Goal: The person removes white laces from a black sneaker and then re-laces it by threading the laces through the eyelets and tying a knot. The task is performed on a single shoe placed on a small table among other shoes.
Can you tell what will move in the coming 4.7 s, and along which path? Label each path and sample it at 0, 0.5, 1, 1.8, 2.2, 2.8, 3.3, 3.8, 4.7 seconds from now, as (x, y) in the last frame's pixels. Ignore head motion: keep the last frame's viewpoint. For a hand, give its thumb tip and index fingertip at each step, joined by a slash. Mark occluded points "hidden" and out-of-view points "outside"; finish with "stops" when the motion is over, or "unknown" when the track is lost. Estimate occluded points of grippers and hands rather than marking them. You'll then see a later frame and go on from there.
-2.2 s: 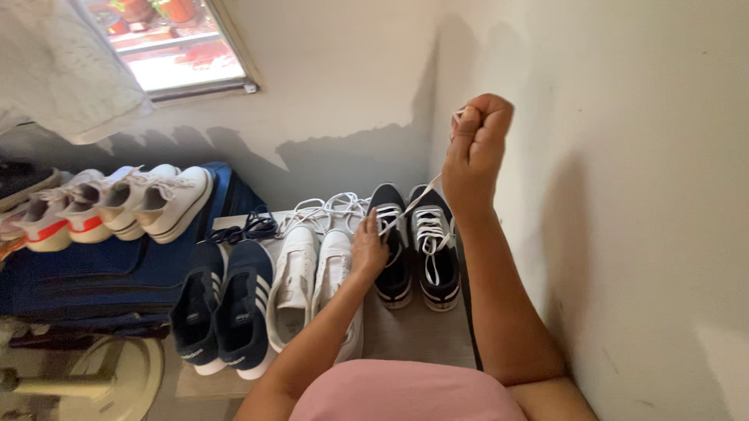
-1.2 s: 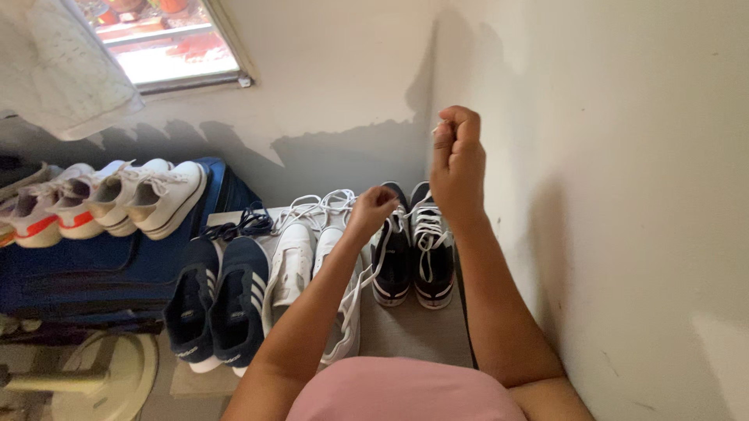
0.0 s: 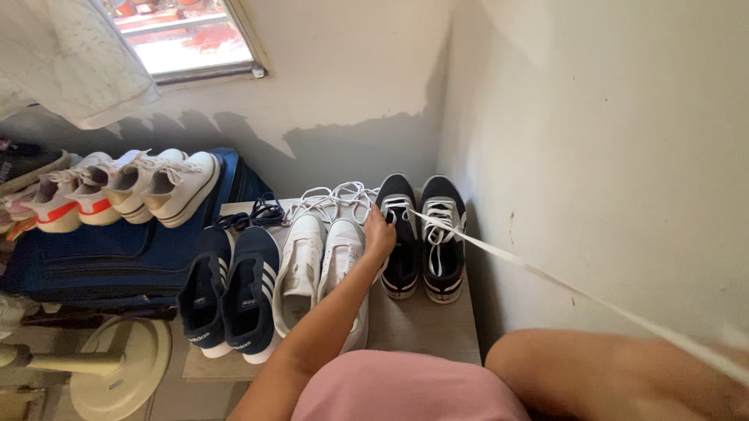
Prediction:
white shoelace: (451, 232) (406, 225) (395, 215) (381, 203) (373, 201) (384, 207) (383, 207) (386, 211) (394, 198)
left hand: (388, 222)/(373, 202) (391, 231)/(381, 212) stops
right hand: (595, 114)/(611, 90) (421, 128)/(425, 115) (388, 204)/(389, 200) (380, 210)/(380, 209) (374, 208)/(374, 204) (387, 221)/(385, 215) (385, 214)/(386, 216) (393, 226)/(394, 215) (454, 160)/(446, 165)

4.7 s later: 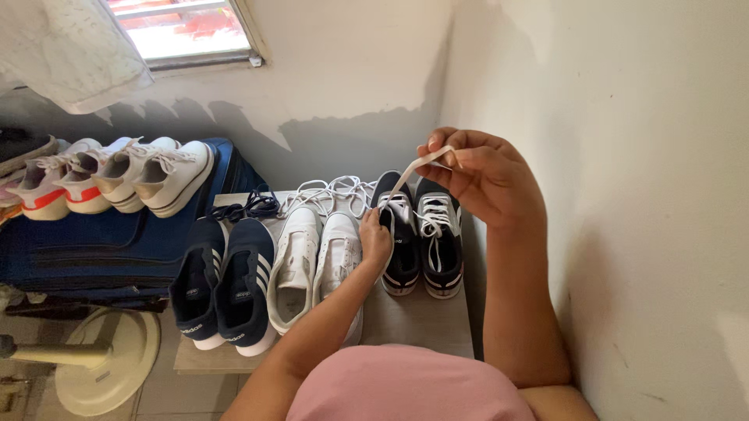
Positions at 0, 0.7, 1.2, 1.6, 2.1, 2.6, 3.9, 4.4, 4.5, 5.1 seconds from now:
black sneaker with grey trim: (397, 233) (397, 231) (397, 232) (396, 230) (393, 222) (389, 194) stops
white shoelace: (399, 191) (421, 218) (397, 219) (395, 219) (391, 210) (391, 200) (387, 198) (392, 201) (391, 200) (390, 192)
left hand: (377, 227)/(376, 208) (378, 226)/(374, 205) (381, 226)/(379, 206) (378, 230)/(377, 206) (379, 228)/(371, 203) (383, 205)/(352, 163) (378, 206)/(349, 158) (383, 209)/(357, 159) (384, 209)/(358, 160) (384, 205)/(368, 174)
right hand: (460, 155)/(452, 159) (567, 178)/(547, 184) (400, 202)/(399, 204) (397, 201)/(398, 199) (402, 199)/(405, 187) (403, 190)/(405, 185) (399, 188)/(401, 184) (404, 192)/(406, 191) (404, 191)/(407, 190) (401, 197)/(407, 184)

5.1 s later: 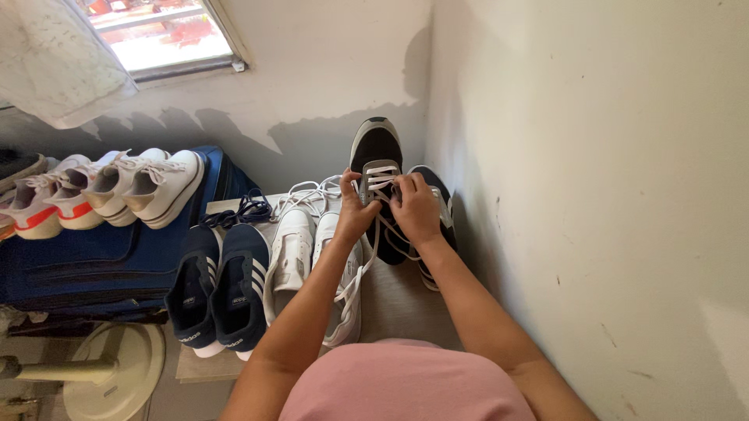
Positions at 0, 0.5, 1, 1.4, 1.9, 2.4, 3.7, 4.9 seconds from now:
black sneaker with grey trim: (383, 191) (385, 191) (382, 190) (386, 191) (385, 184) (397, 170) (396, 153) (370, 134)
white shoelace: (382, 191) (385, 191) (383, 190) (385, 191) (384, 189) (395, 197) (400, 183) (371, 144)
left hand: (378, 203)/(360, 173) (377, 205)/(378, 189) (373, 200)/(375, 184) (377, 205)/(369, 190) (405, 239)/(381, 223) (405, 285)/(401, 293) (414, 296)/(398, 290) (366, 181)/(346, 160)
right hand: (393, 195)/(398, 181) (401, 195)/(402, 184) (399, 195)/(401, 186) (394, 205)/(405, 176) (392, 205)/(403, 179) (402, 181)/(413, 156) (405, 162)/(416, 142) (378, 180)/(384, 182)

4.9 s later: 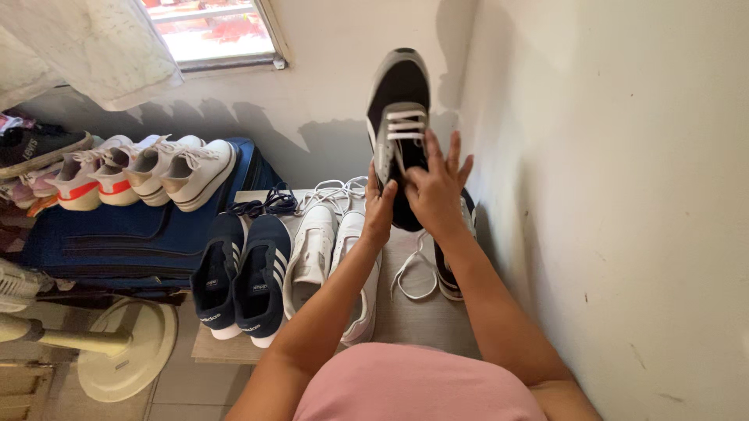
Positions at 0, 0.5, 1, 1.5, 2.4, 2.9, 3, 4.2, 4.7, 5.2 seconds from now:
black sneaker with grey trim: (400, 137) (401, 127) (406, 124) (411, 121) (411, 122) (417, 130) (418, 130) (407, 134) (401, 129) (394, 123)
white shoelace: (403, 146) (400, 147) (409, 146) (412, 133) (414, 144) (421, 145) (422, 144) (409, 133) (401, 129) (396, 129)
left hand: (392, 182)/(374, 160) (390, 175)/(373, 153) (398, 179)/(376, 152) (400, 173)/(378, 149) (403, 181)/(379, 153) (411, 185)/(384, 156) (412, 184)/(384, 155) (394, 188)/(379, 160) (386, 182)/(377, 157) (382, 182)/(370, 152)
right hand: (406, 182)/(411, 185) (395, 208)/(404, 209) (421, 168)/(423, 173) (410, 184)/(413, 180) (437, 141)/(444, 131) (448, 128)/(450, 130) (449, 128)/(451, 132) (405, 161)/(415, 159) (399, 172)/(404, 178) (398, 170)/(409, 157)

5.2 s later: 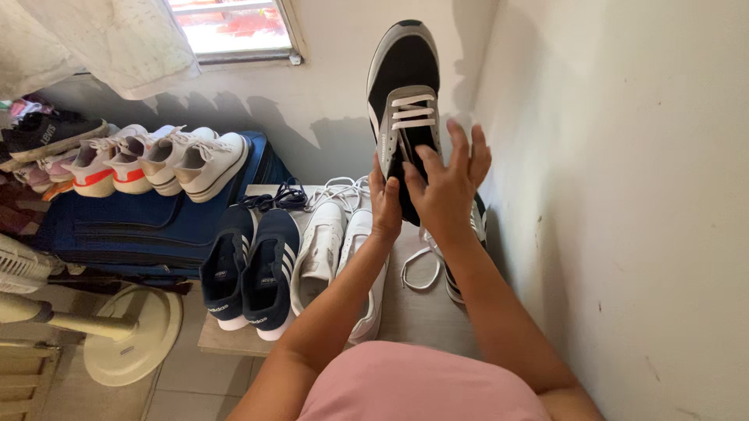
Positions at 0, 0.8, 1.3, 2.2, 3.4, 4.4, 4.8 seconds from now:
black sneaker with grey trim: (405, 120) (414, 177) (421, 226) stops
white shoelace: (407, 126) (422, 165) (421, 189) (438, 198) (434, 210) (442, 225) (447, 231)
left hand: (392, 179)/(380, 149) (397, 189)/(395, 186) (407, 222)/(402, 233) (429, 262)/(434, 245) (426, 236)/(434, 224) (381, 149)/(397, 162) (464, 322)/(473, 313)
right hand: (409, 167)/(421, 154) (434, 172)/(446, 190) (431, 152)/(439, 180) (460, 139)/(438, 151) (442, 172)/(430, 167) (543, 121)/(562, 99) (600, 154)/(608, 133)

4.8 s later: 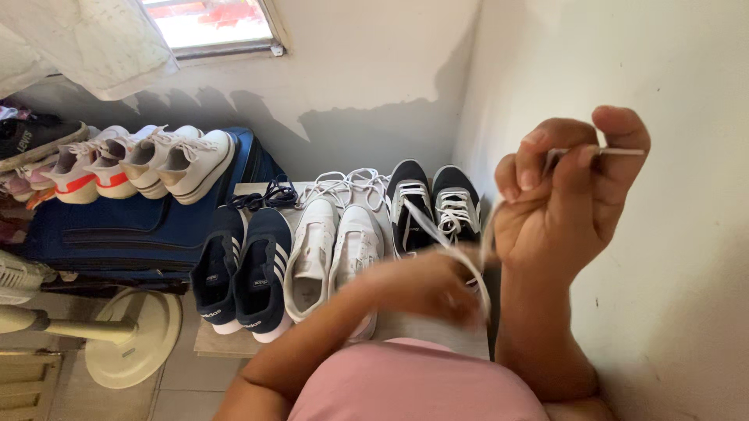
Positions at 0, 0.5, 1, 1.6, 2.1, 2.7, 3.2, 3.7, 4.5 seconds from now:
white shoelace: (435, 228) (432, 210) (416, 222) (412, 215) (412, 210) (404, 202) (400, 197) (403, 200) (400, 195)
left hand: (457, 319)/(466, 310) (445, 325)/(443, 324) (410, 209)/(397, 203) (398, 207)/(402, 208) (399, 205)/(403, 208) (390, 184)/(389, 192) (370, 156)/(373, 164) (343, 84)/(344, 94) (408, 116)/(406, 110)
right hand: (590, 145)/(598, 123) (569, 112)/(549, 114) (431, 91)/(432, 77) (408, 203)/(410, 200) (407, 203)/(408, 202) (415, 205)/(413, 191) (427, 219)/(429, 202) (418, 242)/(428, 220) (402, 129)/(399, 141)

